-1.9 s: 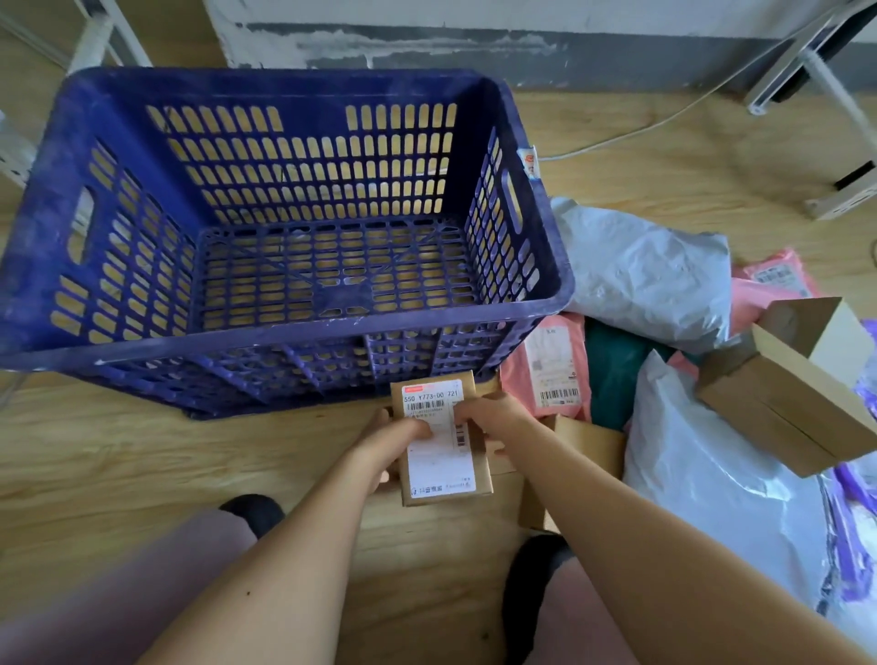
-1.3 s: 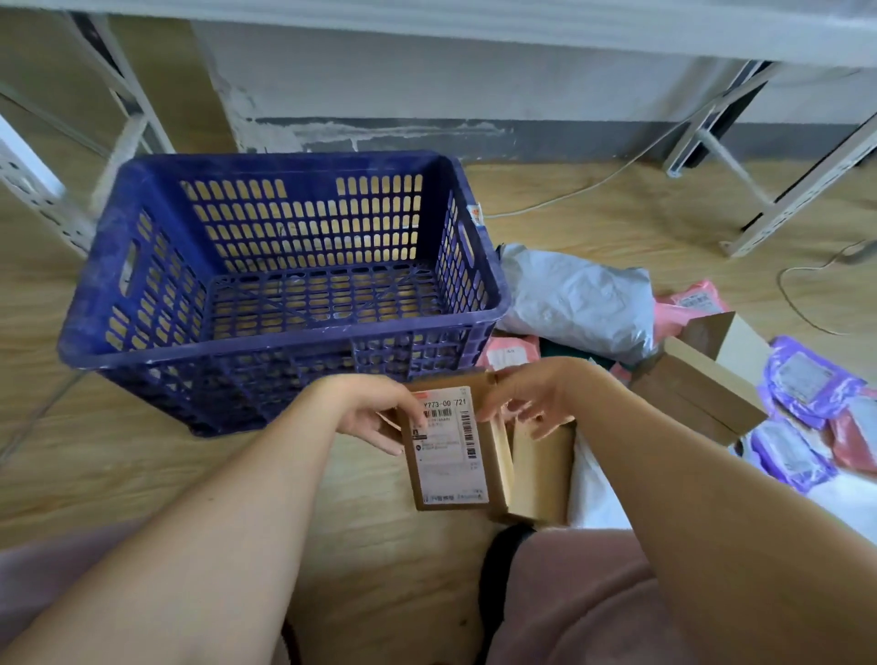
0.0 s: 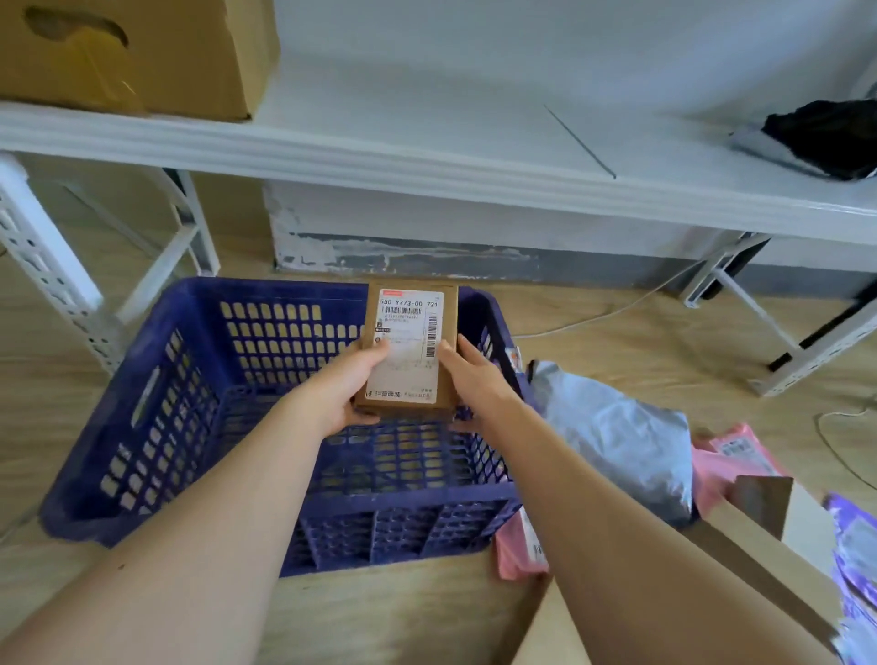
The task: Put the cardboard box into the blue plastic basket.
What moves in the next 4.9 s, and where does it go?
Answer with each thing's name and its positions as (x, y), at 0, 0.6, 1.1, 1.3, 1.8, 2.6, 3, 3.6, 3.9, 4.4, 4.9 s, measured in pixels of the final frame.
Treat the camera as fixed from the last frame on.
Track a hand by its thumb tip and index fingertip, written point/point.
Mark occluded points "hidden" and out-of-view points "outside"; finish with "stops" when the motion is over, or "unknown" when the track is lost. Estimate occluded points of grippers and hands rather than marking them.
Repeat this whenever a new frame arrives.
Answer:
small cardboard box with shipping label: (408, 348) (381, 379) (427, 396) (431, 396) (438, 388) stops
small cardboard box with shipping label: (552, 633) (552, 633) (552, 633) (552, 633) (552, 633) (552, 633) (552, 633) (562, 651) (557, 649) (548, 625) (554, 622)
left hand: (388, 342)/(392, 349) (361, 382)/(362, 379) (406, 414)/(399, 390) (411, 414)/(404, 393) (421, 411)/(407, 390) (486, 397)/(492, 374) (571, 498)/(592, 476) (562, 600)/(554, 555) (579, 630)/(548, 553) (580, 655)/(549, 539) (584, 631)/(548, 522)
right hand: (441, 342)/(444, 333) (395, 395)/(405, 377) (442, 412)/(449, 397) (441, 412)/(456, 404) (440, 397)/(443, 383) (552, 407)/(526, 388) (627, 469)/(596, 456) (609, 603)/(610, 636) (608, 638)/(605, 654) (609, 620)/(589, 633) (635, 617)/(620, 621)

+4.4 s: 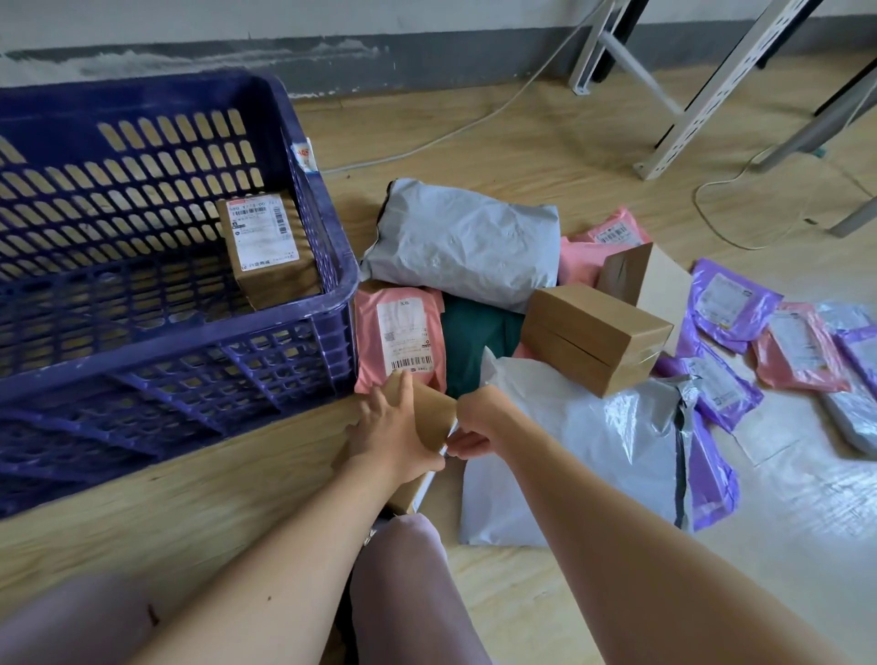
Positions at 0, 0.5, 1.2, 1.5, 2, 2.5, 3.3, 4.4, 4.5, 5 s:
small cardboard box with shipping label: (415, 441) (414, 438) (457, 376) (449, 275) (220, 178) (170, 254) (182, 253) (197, 257) (195, 260) (199, 251)
left hand: (440, 459)/(404, 364) (436, 438)/(397, 346) (503, 379)/(432, 254) (466, 262)/(396, 152) (169, 143)/(186, 138) (125, 212)/(152, 231) (146, 254)/(129, 237) (180, 282)/(166, 267) (178, 289)/(163, 275) (182, 285)/(156, 263)
right hand: (469, 421)/(452, 437) (491, 411)/(478, 419) (539, 337)/(542, 342) (574, 242)/(556, 240) (289, 152)/(269, 157) (173, 212)/(185, 212) (191, 245)/(181, 220) (215, 260)/(194, 257) (218, 262)/(193, 262) (216, 254)/(197, 255)

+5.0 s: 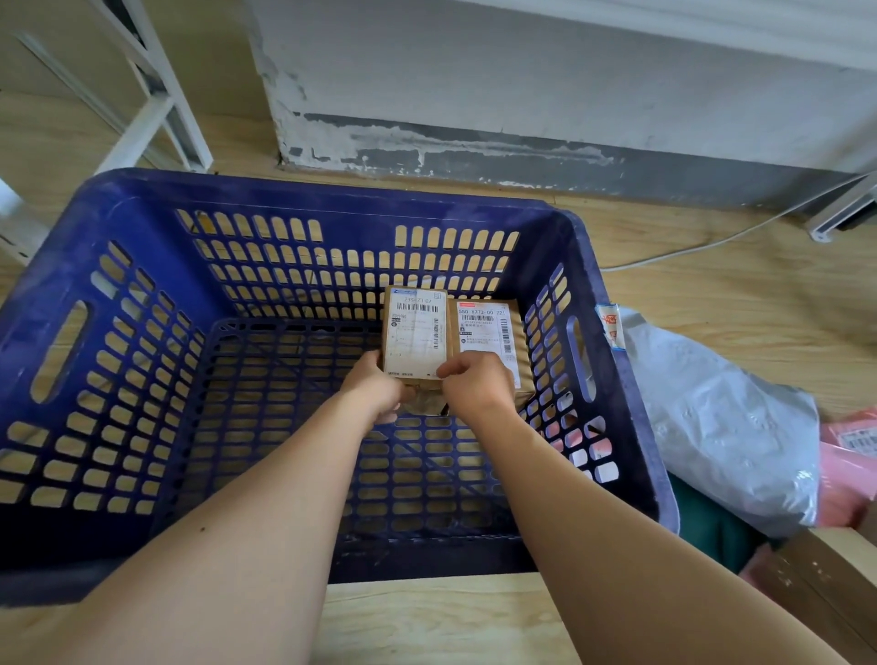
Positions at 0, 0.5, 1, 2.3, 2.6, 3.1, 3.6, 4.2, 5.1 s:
small cardboard box with shipping label: (822, 587) (822, 587) (822, 587) (869, 630) (850, 613) outside outside outside (503, 372)
left hand: (408, 392)/(383, 353) (420, 367)/(400, 308) (518, 398)/(520, 341) outside outside outside outside (874, 558)/(851, 309) (457, 387)/(437, 335)
right hand: (459, 379)/(436, 370) (505, 368)/(474, 352) (601, 425)/(563, 399) outside outside outside outside outside (584, 400)/(608, 363)

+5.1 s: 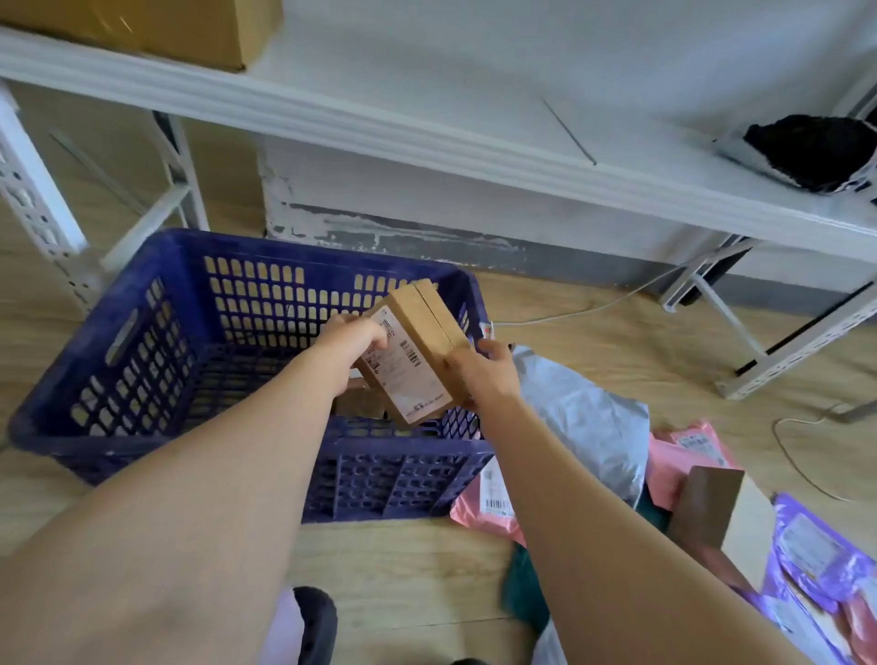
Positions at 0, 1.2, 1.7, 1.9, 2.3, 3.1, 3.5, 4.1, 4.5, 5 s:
small cardboard box with shipping label: (414, 352) (415, 416) (417, 427) stops
small cardboard box with shipping label: (724, 524) (724, 524) (724, 524) (724, 524) (724, 524) (724, 524) (724, 524) (720, 516) (711, 522) (680, 494)
left hand: (384, 348)/(374, 328) (408, 428)/(395, 416) (398, 428)/(395, 424) (399, 444)/(399, 443) (393, 442)/(398, 450) (524, 348)/(536, 342) (635, 411)/(646, 403) (691, 506)/(709, 479) (667, 512)/(681, 485) (655, 493)/(656, 460)
right hand: (450, 353)/(470, 343) (438, 429)/(443, 427) (441, 427)/(442, 430) (440, 425)/(441, 427) (443, 409)/(441, 411) (593, 385)/(569, 371) (703, 445)/(679, 433) (745, 539)/(753, 520) (694, 526)/(767, 533) (693, 505)/(741, 512)

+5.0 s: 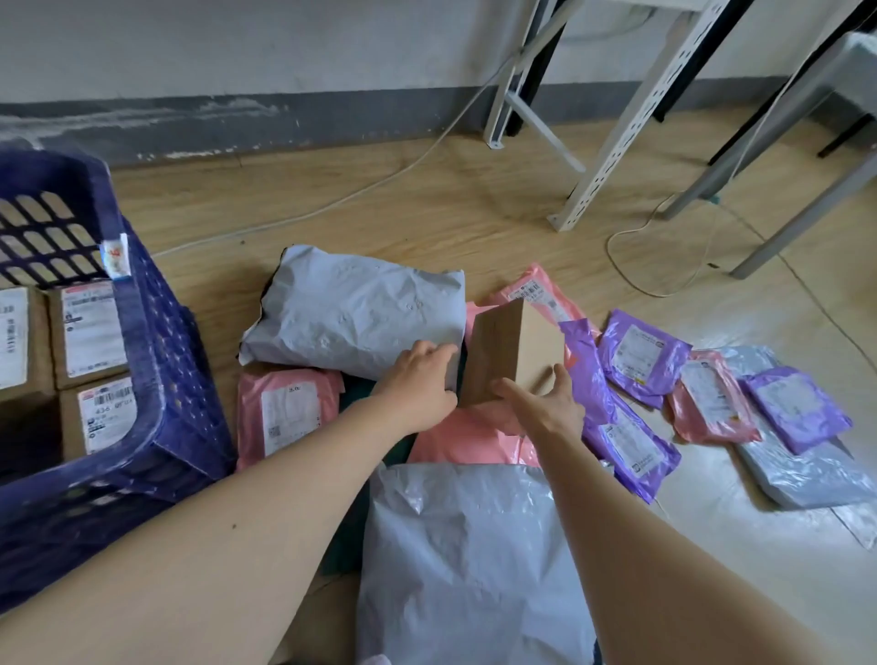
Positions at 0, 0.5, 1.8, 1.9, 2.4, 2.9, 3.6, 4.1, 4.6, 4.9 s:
small cardboard box with shipping label: (511, 357) (430, 335) outside outside outside outside outside outside stops
left hand: (450, 387)/(454, 342) (332, 350)/(341, 303) outside outside outside outside outside outside outside outside
right hand: (500, 381)/(558, 363) (437, 328)/(452, 351) outside outside outside outside (5, 458)/(20, 459) outside outside (18, 281)/outside

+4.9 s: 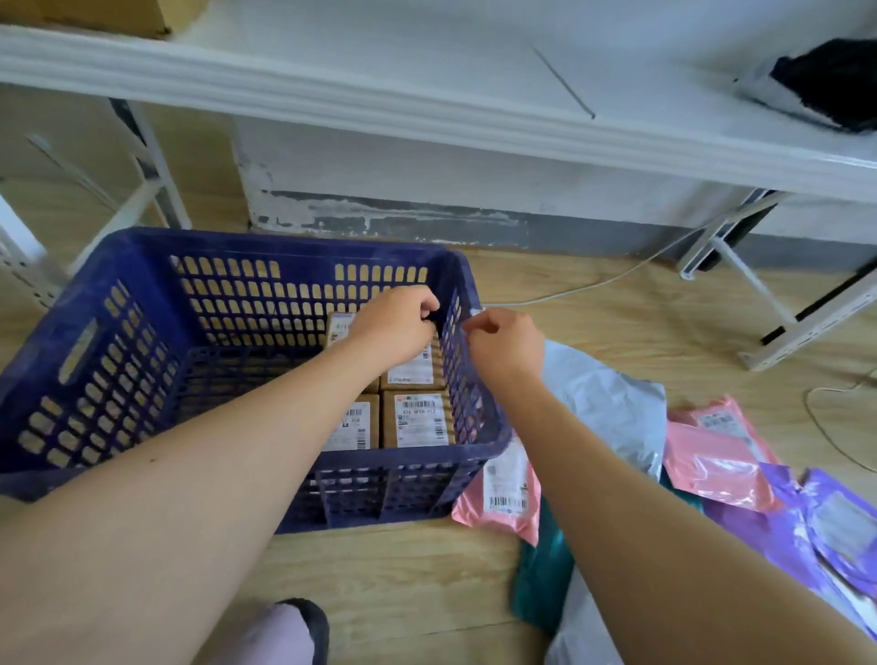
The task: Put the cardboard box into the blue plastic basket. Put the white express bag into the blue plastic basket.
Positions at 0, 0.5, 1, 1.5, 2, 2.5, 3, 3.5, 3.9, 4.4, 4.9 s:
white plastic express bag: (606, 404) (606, 404) (606, 404) (581, 387) (580, 389) (584, 391) (582, 378) (611, 353) (687, 300) (546, 223) (317, 146)
left hand: (428, 317)/(438, 299) (564, 373)/(574, 354) (556, 421)/(544, 405) (550, 404)/(546, 423) (536, 406)/(532, 416) (553, 398)/(554, 408) (545, 393)/(558, 395) (586, 400)/(570, 392) (613, 342)/(607, 318) (473, 258)/(438, 250) (262, 197)/(281, 224)
right hand: (484, 335)/(462, 324) (611, 380)/(592, 369) (614, 434)/(611, 411) (596, 446)/(591, 420) (583, 454)/(585, 425) (583, 437)/(600, 382) (612, 378)/(607, 383) (686, 347)/(677, 343) (827, 297)/(807, 298) (706, 214)/(678, 207) (448, 151)/(424, 164)

